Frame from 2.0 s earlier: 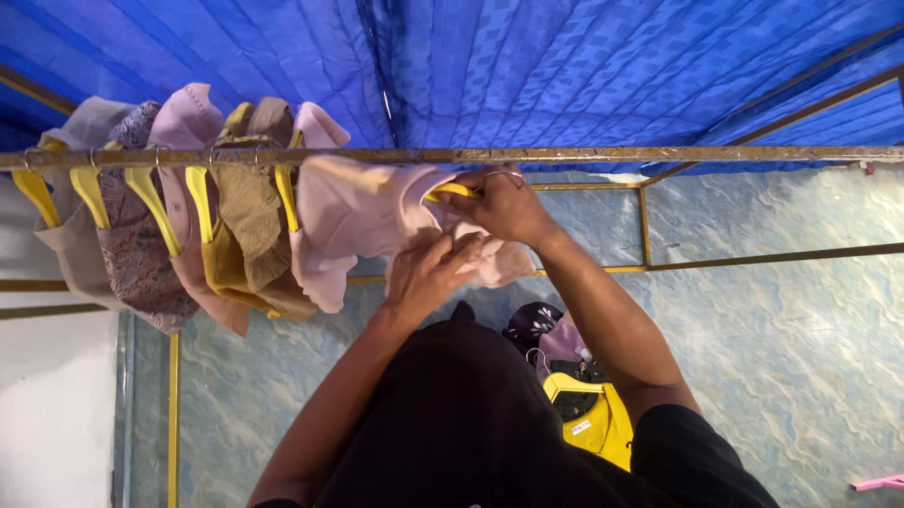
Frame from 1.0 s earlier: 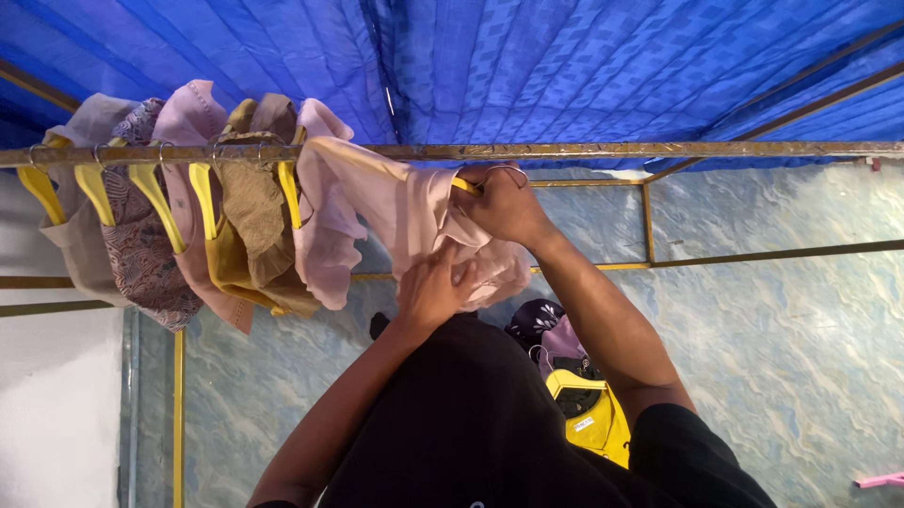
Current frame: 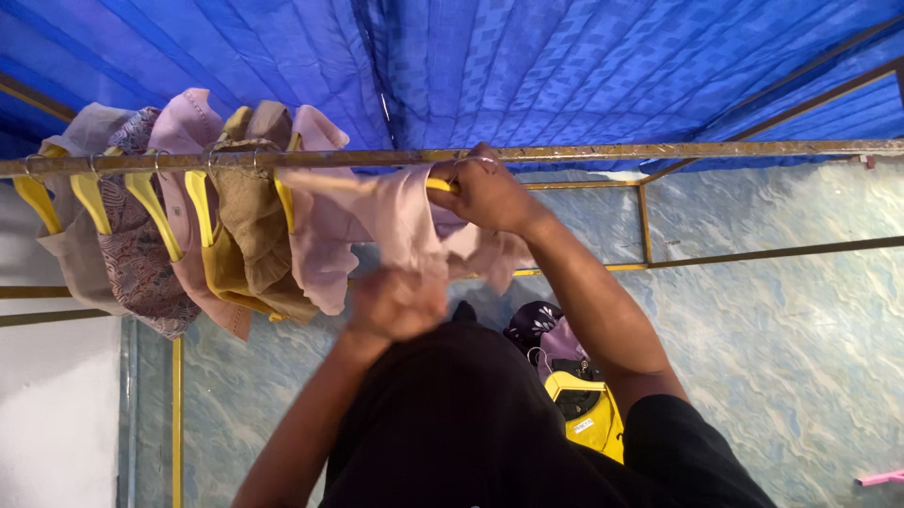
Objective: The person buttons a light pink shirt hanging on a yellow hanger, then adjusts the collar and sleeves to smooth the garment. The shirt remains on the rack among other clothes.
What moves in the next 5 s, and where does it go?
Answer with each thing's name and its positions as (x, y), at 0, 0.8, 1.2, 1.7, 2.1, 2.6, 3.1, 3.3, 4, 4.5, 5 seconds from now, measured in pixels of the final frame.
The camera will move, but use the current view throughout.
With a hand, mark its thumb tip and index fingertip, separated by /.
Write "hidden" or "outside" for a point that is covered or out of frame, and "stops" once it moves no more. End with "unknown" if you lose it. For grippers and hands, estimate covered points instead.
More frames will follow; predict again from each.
light pink collared shirt: (407, 222) (373, 195) (369, 192) (393, 195) (396, 170) (397, 180) (411, 217) (419, 217) (390, 242) (343, 309) (386, 238)
yellow hanger: (441, 183) (300, 127) (291, 123) (327, 158) (334, 139) (327, 135) (353, 159) (369, 178) (431, 194) (386, 296) (474, 171)
left hand: (456, 275)/(434, 243) (310, 149)/(294, 131) (295, 142)/(282, 125) (339, 172)/(309, 172) (342, 152)/(315, 136) (336, 152)/(318, 125) (360, 174)/(354, 154) (370, 189)/(367, 161) (277, 210)/(279, 196) (317, 162)/(313, 133) (293, 205)/(293, 182)
right hand: (429, 192)/(432, 184) (460, 199)/(457, 183) (513, 123)/(511, 100) (556, 97)/(557, 80) (520, 121)/(518, 91) (386, 261)/(389, 215) (447, 204)/(471, 152) (457, 192)/(472, 157) (496, 187)/(533, 185) (427, 260)/(435, 239) (516, 183)/(524, 178)

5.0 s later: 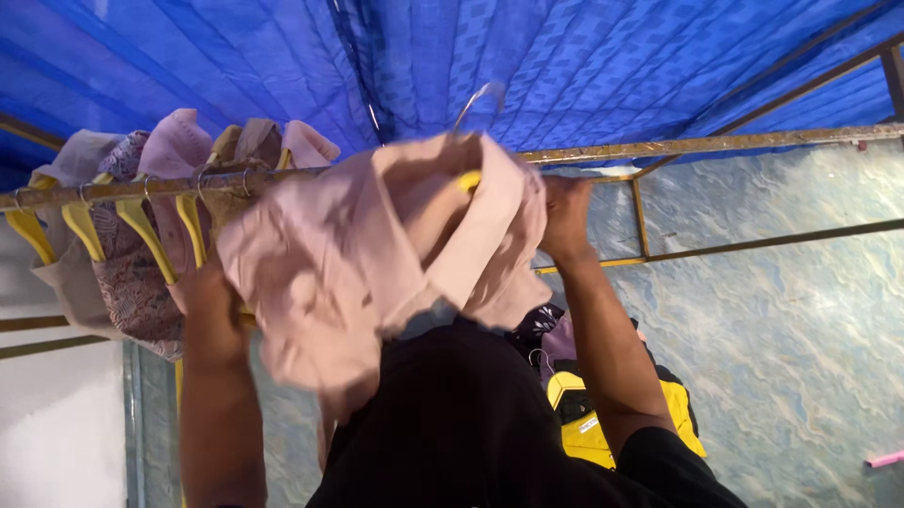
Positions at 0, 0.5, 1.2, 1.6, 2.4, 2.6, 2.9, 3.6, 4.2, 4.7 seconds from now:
light pink collared shirt: (381, 254) (408, 212) (425, 182) (414, 212) (425, 205) (426, 228) (417, 256) (419, 181) (409, 247) (422, 221)
yellow hanger: (466, 183) (506, 131) (494, 105) (475, 120) (457, 127) (450, 144) (419, 169) (495, 108) (392, 171) (421, 141)
left hand: (287, 227)/(286, 203) (237, 248)/(250, 227) (241, 186)/(245, 183) (260, 191)/(224, 119) (252, 171)/(261, 175) (248, 153)/(257, 159) (273, 137)/(290, 127) (281, 216)/(291, 223) (335, 201)/(335, 189) (316, 225)/(322, 275)
right hand: (508, 194)/(517, 188) (550, 168)/(572, 185) (550, 161)/(568, 171) (546, 187)/(549, 193) (528, 179)/(545, 190) (523, 197)/(536, 202) (508, 214)/(512, 211) (554, 182)/(549, 187) (499, 221)/(506, 224) (495, 203)/(507, 191)

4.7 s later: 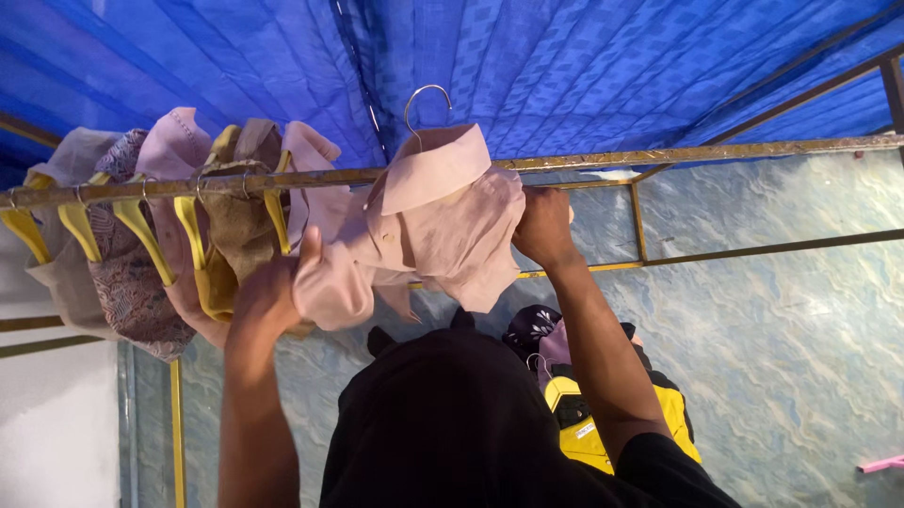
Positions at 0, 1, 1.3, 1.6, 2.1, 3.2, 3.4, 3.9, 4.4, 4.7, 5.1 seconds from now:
light pink collared shirt: (424, 226) (402, 196) (401, 193) (407, 199) (400, 207) (398, 225) (394, 229) (406, 227) (392, 232) (411, 260) (356, 256)
yellow hanger: (424, 145) (339, 182) (337, 193) (337, 199) (340, 190) (345, 191) (339, 194) (335, 200) (312, 199) (454, 291) (483, 262)
left hand: (317, 229)/(322, 278) (308, 225)/(347, 249) (321, 238)/(355, 274) (316, 243)/(360, 276) (372, 268)/(374, 262) (356, 253)/(362, 267) (343, 258)/(353, 267) (343, 260)/(349, 289) (326, 266)/(332, 297) (368, 317)/(360, 331) (350, 284)/(343, 320)
right hand: (497, 209)/(510, 197) (389, 310)/(367, 303) (448, 218)/(441, 217) (493, 203)/(490, 183) (459, 229)/(458, 209) (475, 214)/(470, 188) (485, 219)/(478, 190) (498, 199)/(505, 150) (519, 215)/(507, 187) (500, 224)/(495, 198) (497, 250)/(485, 234)

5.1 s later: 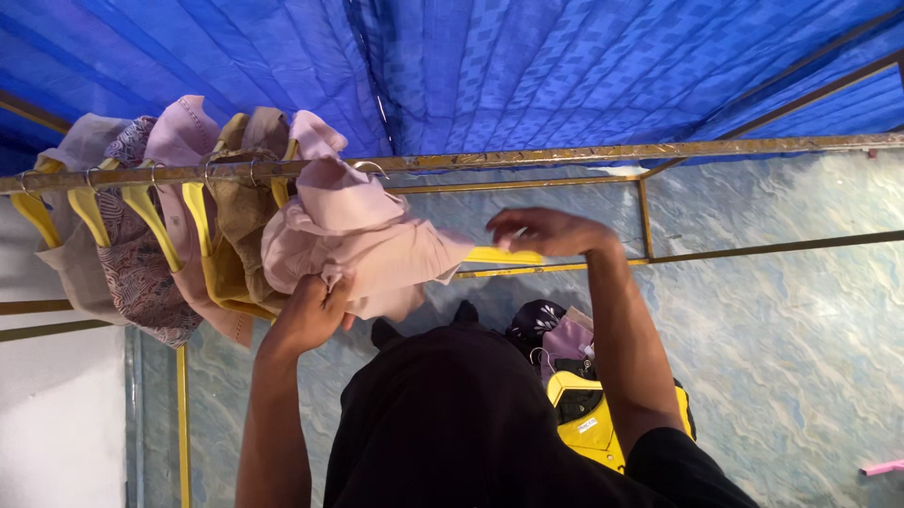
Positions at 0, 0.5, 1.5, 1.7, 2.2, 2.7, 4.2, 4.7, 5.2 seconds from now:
light pink collared shirt: (360, 247) (383, 241) (446, 253) (421, 233) (417, 226) (388, 228) (440, 253) (403, 260) (371, 277)
yellow hanger: (487, 254) (397, 261) (432, 212) (443, 212) (417, 214) (364, 245) (348, 210) (338, 220) (320, 249)
left hand: (354, 274)/(348, 310) (298, 236)/(306, 239) (460, 315)/(458, 290) (403, 268)/(375, 235) (439, 271)/(427, 257) (357, 229)/(355, 237) (275, 181)/(301, 191) (265, 183)/(287, 179) (232, 202)/(296, 201)
right hand: (502, 242)/(490, 227) (503, 248)/(519, 247) (527, 231)/(539, 220) (542, 235)/(547, 226) (508, 270)/(502, 273) (458, 301)/(462, 295) (543, 254)/(552, 248) (474, 297)/(470, 285) (460, 293)/(459, 281)

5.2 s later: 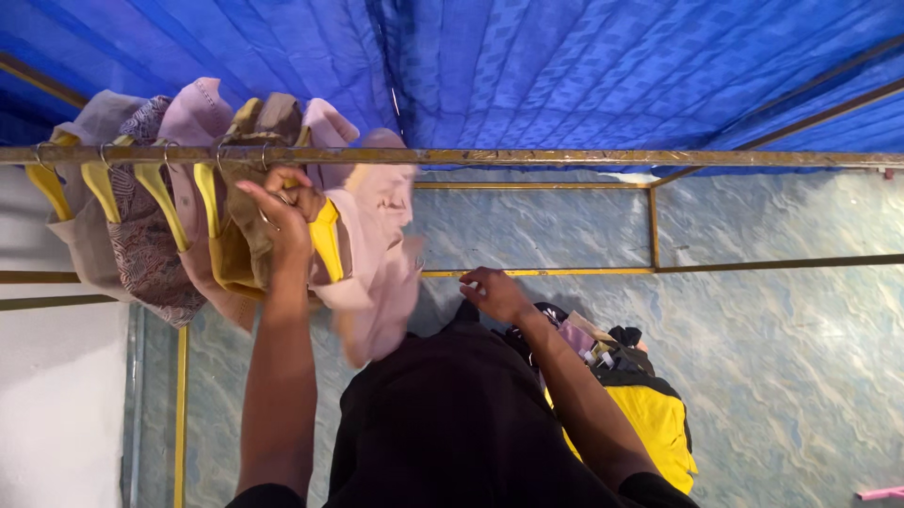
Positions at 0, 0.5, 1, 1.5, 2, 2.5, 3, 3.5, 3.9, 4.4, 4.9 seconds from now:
light pink collared shirt: (374, 268) (384, 280) (396, 280) (400, 265) (398, 270) (415, 238) (395, 265) (393, 259) (420, 230) (389, 265) (391, 251)
yellow hanger: (325, 237) (315, 267) (323, 265) (323, 237) (335, 237) (378, 225) (347, 241) (382, 241) (397, 231) (413, 225) (380, 173)
left hand: (240, 185)/(303, 188) (193, 192)/(293, 208) (225, 178)/(314, 212) (200, 164)/(313, 176) (247, 165)/(345, 193) (285, 177)/(360, 199) (253, 191)/(334, 217) (360, 204)/(377, 226) (407, 194)/(408, 198) (392, 291)/(350, 267) (372, 317)/(367, 291)
right hand: (462, 290)/(461, 278) (450, 257)/(442, 256) (527, 209)/(520, 205) (491, 236)/(486, 222) (514, 195)/(520, 181) (399, 246)/(392, 252) (419, 283)/(420, 293) (394, 306)/(387, 299) (384, 271)/(378, 259) (399, 235)/(398, 250) (370, 191)/(376, 201)

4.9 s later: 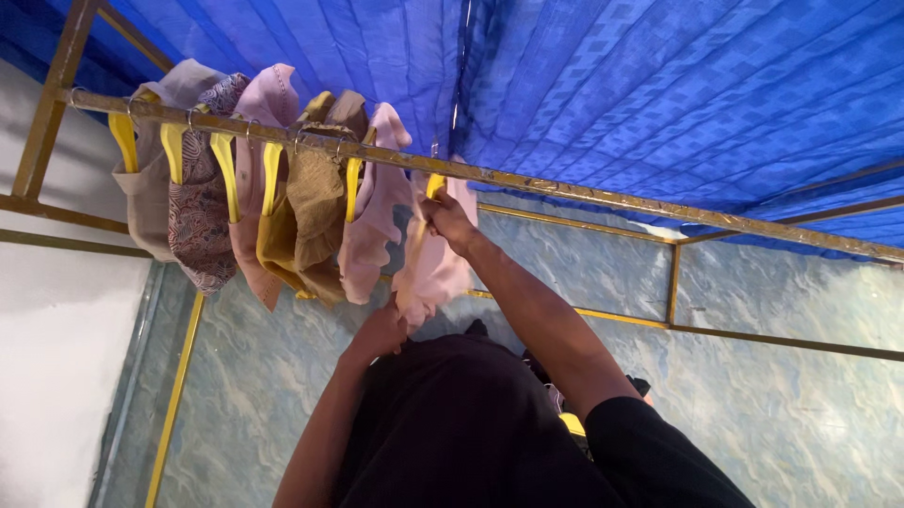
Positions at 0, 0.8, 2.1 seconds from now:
light pink collared shirt: (431, 261) (417, 234) (413, 241)
left hand: (401, 321)/(399, 295) (414, 286)/(388, 268) (413, 315)/(387, 294)
right hand: (423, 200)/(426, 210) (418, 217)/(421, 212) (413, 232)/(430, 216)

